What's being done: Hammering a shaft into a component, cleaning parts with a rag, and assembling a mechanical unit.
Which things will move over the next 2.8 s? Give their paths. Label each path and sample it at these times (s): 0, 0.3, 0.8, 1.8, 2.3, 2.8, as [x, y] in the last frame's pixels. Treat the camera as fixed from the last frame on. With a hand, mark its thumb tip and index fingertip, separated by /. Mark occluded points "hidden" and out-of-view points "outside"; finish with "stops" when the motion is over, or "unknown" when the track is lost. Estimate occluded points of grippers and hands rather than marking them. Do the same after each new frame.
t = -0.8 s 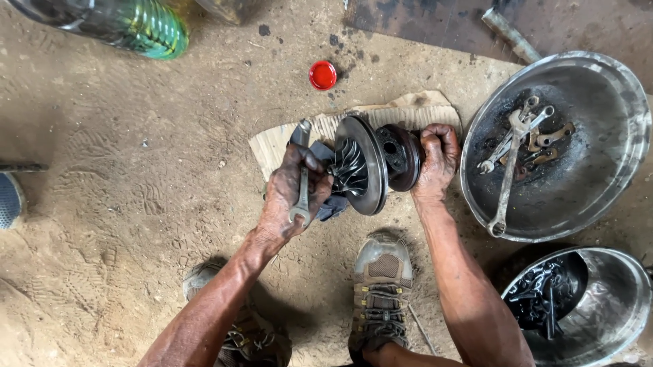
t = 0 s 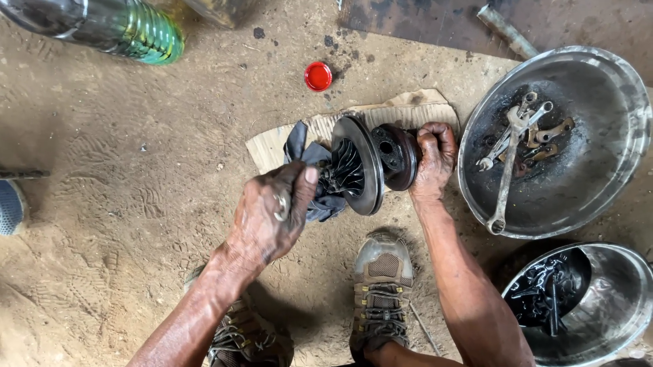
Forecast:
silver combination wrench: [289, 196] [312, 218] [332, 219] [281, 114] [333, 223] [324, 232]
left hand: [314, 168]/[315, 178] [340, 222]/[329, 203] [342, 240]/[341, 215] [296, 114]/[295, 135] [331, 213]/[340, 199] [322, 238]/[343, 225]

